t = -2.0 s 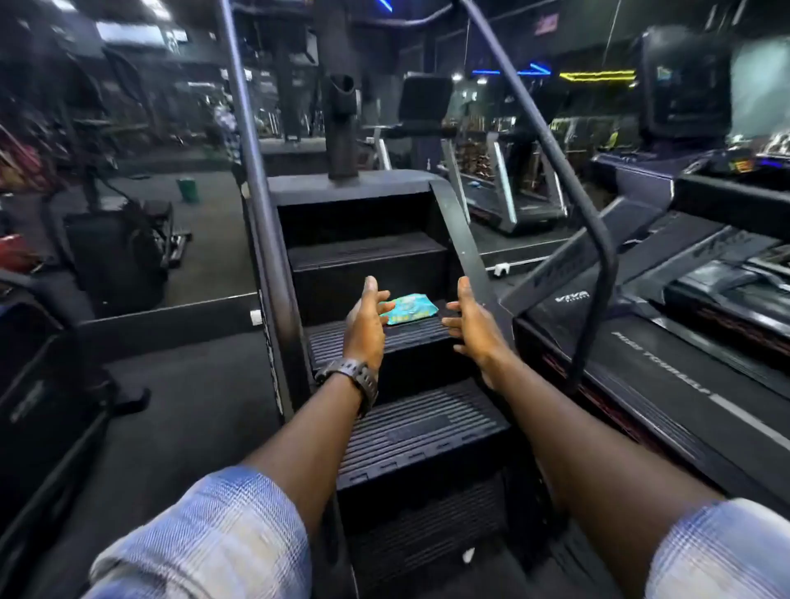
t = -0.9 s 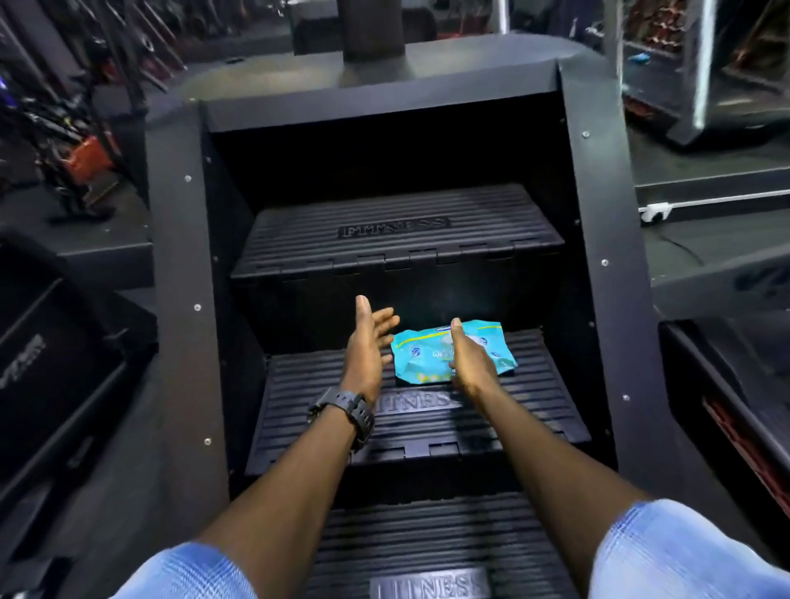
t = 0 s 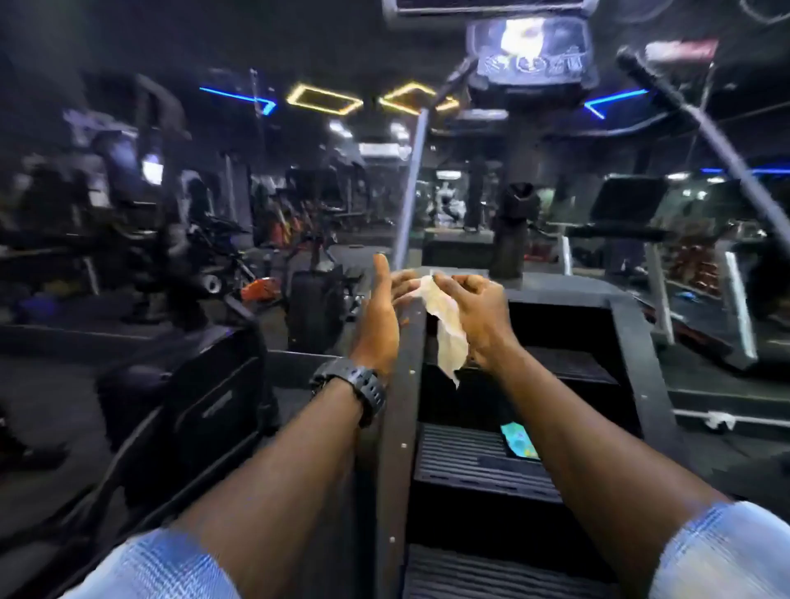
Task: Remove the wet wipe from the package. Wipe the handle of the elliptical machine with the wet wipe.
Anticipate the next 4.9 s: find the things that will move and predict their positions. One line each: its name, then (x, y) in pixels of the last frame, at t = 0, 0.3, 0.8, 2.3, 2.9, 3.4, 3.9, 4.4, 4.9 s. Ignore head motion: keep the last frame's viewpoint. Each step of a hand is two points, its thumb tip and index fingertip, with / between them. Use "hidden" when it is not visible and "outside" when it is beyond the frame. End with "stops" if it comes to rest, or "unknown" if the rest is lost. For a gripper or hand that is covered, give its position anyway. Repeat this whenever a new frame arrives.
white wet wipe: (446, 324) (199, 285) (103, 266) (156, 142) (162, 131) (163, 131) (153, 132) (158, 149) (158, 129)
left hand: (377, 258)/(421, 275) outside/(110, 209) outside/(26, 202) (121, 130)/(153, 133) (130, 136)/(149, 130) (127, 136)/(150, 133) (128, 139)/(149, 133) (111, 136)/(145, 131) (112, 139)/(150, 135)
right hand: (434, 281)/(433, 285) (193, 278)/(206, 233) (92, 223)/(103, 234) (164, 149)/(159, 135) (167, 130)/(172, 131) (172, 126)/(166, 123) (163, 135)/(160, 133) (167, 144)/(161, 143) (165, 124)/(164, 126)

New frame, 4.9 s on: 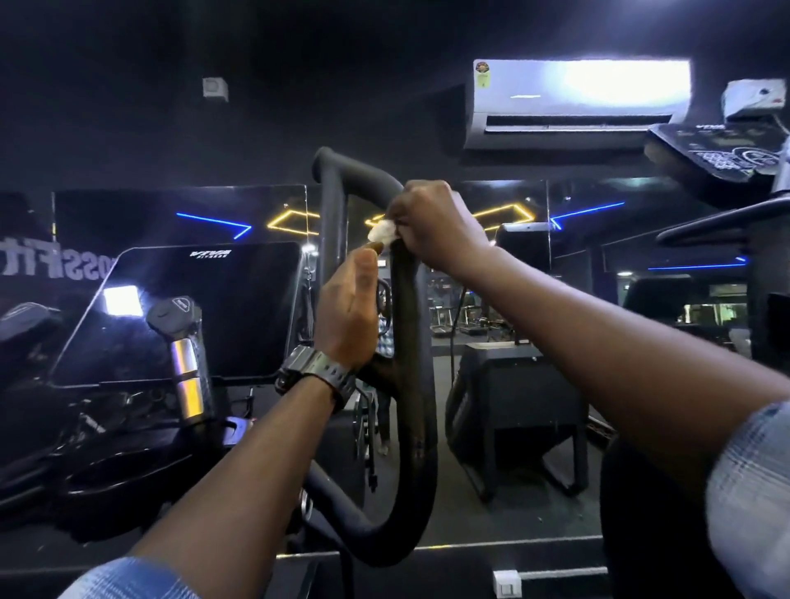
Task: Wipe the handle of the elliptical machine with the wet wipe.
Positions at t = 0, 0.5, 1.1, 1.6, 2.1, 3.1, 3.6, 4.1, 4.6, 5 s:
white wet wipe: (383, 232) (394, 260) (399, 392) (399, 306) (388, 290) (327, 153) (312, 181) (315, 206) (317, 232) (311, 312)
left hand: (367, 251)/(389, 242) (358, 272)/(358, 255) (333, 289)/(334, 258) (335, 295)/(333, 262) (336, 297)/(321, 262) (325, 238)/(325, 215) (294, 240)/(309, 232) (261, 203)/(312, 231) (258, 242)/(316, 265) (271, 264)/(320, 285)
right hand: (409, 219)/(395, 225) (417, 261)/(411, 262) (416, 395)/(403, 383) (418, 302)/(404, 301) (396, 284)/(382, 276) (340, 151)/(333, 155) (332, 176)/(323, 179) (336, 203)/(327, 205) (340, 228)/(327, 229) (330, 299)/(322, 305)

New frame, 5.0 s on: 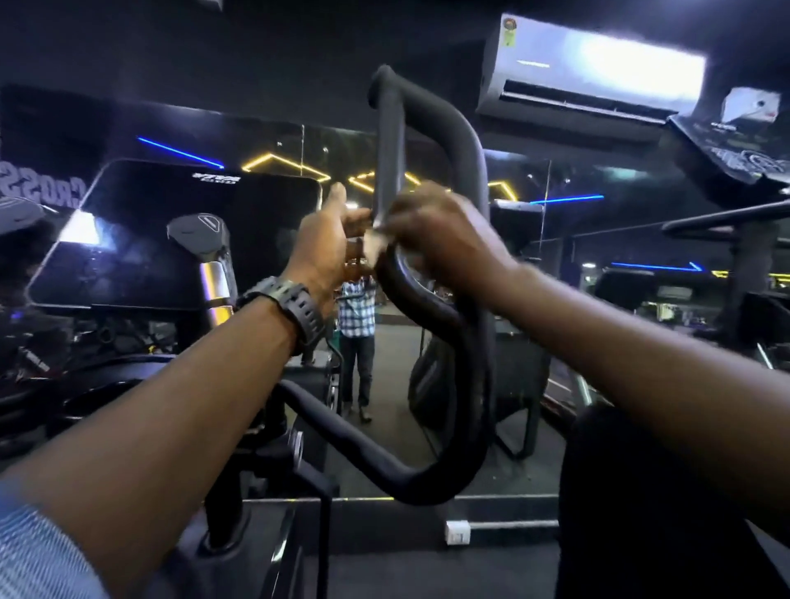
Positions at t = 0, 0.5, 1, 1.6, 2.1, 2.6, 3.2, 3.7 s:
white wet wipe: (374, 245) (399, 299) (449, 346) (472, 440) (475, 356) (436, 475) (407, 514) (459, 433)
left hand: (336, 185)/(383, 218) (387, 246)/(381, 222) (425, 319)/(419, 294) (439, 341)/(452, 311) (436, 405)/(449, 387) (421, 467)/(442, 427) (391, 514)/(406, 457) (397, 513)/(404, 459)
right hand: (399, 233)/(386, 239) (422, 293)/(400, 284) (483, 349)/(462, 346) (480, 435)/(487, 434) (500, 340)/(484, 338) (452, 491)/(443, 481) (429, 499)/(427, 494) (482, 424)/(473, 413)

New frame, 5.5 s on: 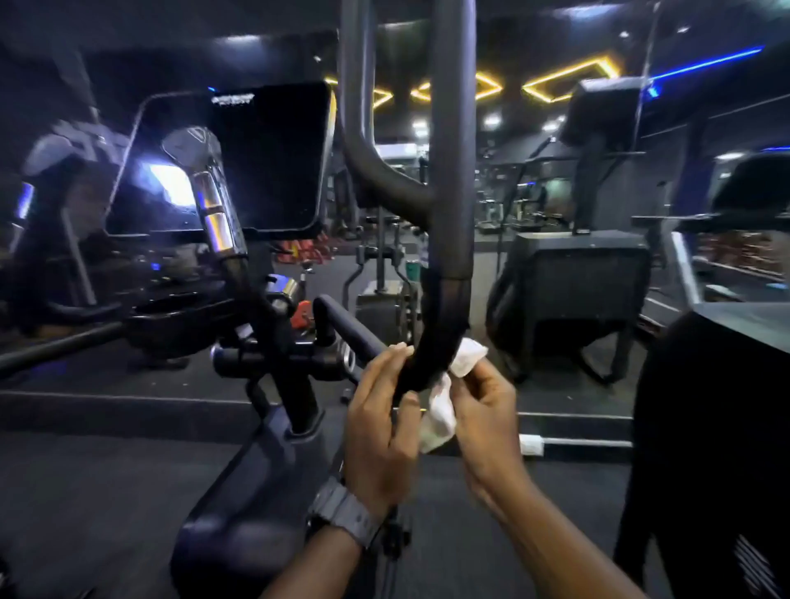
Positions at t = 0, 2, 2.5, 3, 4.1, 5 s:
white wet wipe: (447, 389) hidden (354, 331) (402, 403) (471, 242) (440, 307)

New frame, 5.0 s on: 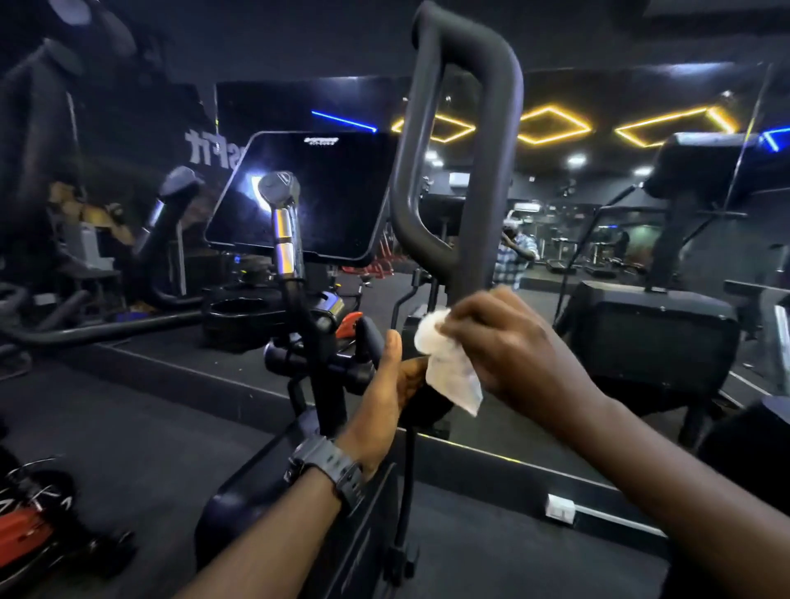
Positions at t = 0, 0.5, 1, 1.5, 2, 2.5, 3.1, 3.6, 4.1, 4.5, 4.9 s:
white wet wipe: (447, 356) (444, 303) (428, 230) (413, 211) (424, 86) (420, 70) (426, 224) (448, 67) (443, 87) (448, 104) (453, 122)
left hand: (398, 340)/(464, 369) (376, 258)/(471, 300) (362, 229)/(449, 264) (340, 174)/(421, 199) (334, 151)/(405, 181) (345, 164)/(406, 179) (334, 166)/(401, 183) (331, 167)/(402, 185) (330, 168)/(402, 187) (330, 169)/(400, 187) (337, 173)/(403, 189)
right hand: (460, 339)/(446, 326) (466, 319)/(462, 309) (462, 236)/(445, 238) (423, 220)/(427, 230) (438, 86)/(432, 83) (426, 85)/(418, 93) (444, 247)/(440, 240) (471, 56)/(474, 49) (462, 78)/(465, 74) (458, 66)/(458, 61) (481, 114)/(474, 112)

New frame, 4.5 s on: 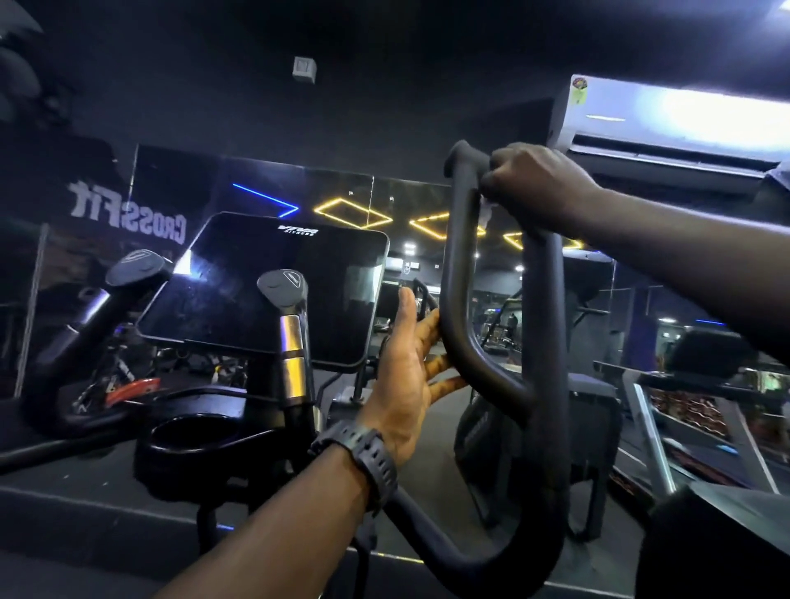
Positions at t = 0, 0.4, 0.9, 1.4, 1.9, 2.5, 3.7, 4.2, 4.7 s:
white wet wipe: (496, 231) (507, 249) (500, 353) (515, 375) (530, 397) (531, 471) (483, 479) (300, 324) (264, 294)
left hand: (411, 292)/(456, 307) (412, 295)/(458, 309) (419, 299)/(470, 312) (429, 302)/(471, 316) (429, 314)/(481, 325) (470, 423)/(546, 461) (428, 396)/(500, 443) (284, 317)/(313, 333) (261, 281)/(287, 289)
right hand: (505, 199)/(501, 194) (539, 247)/(529, 244) (520, 352)/(521, 352) (537, 384)/(543, 385) (560, 400)/(556, 394) (564, 476)/(553, 470) (511, 489)/(506, 486) (318, 319)/(309, 305) (258, 294)/(278, 292)

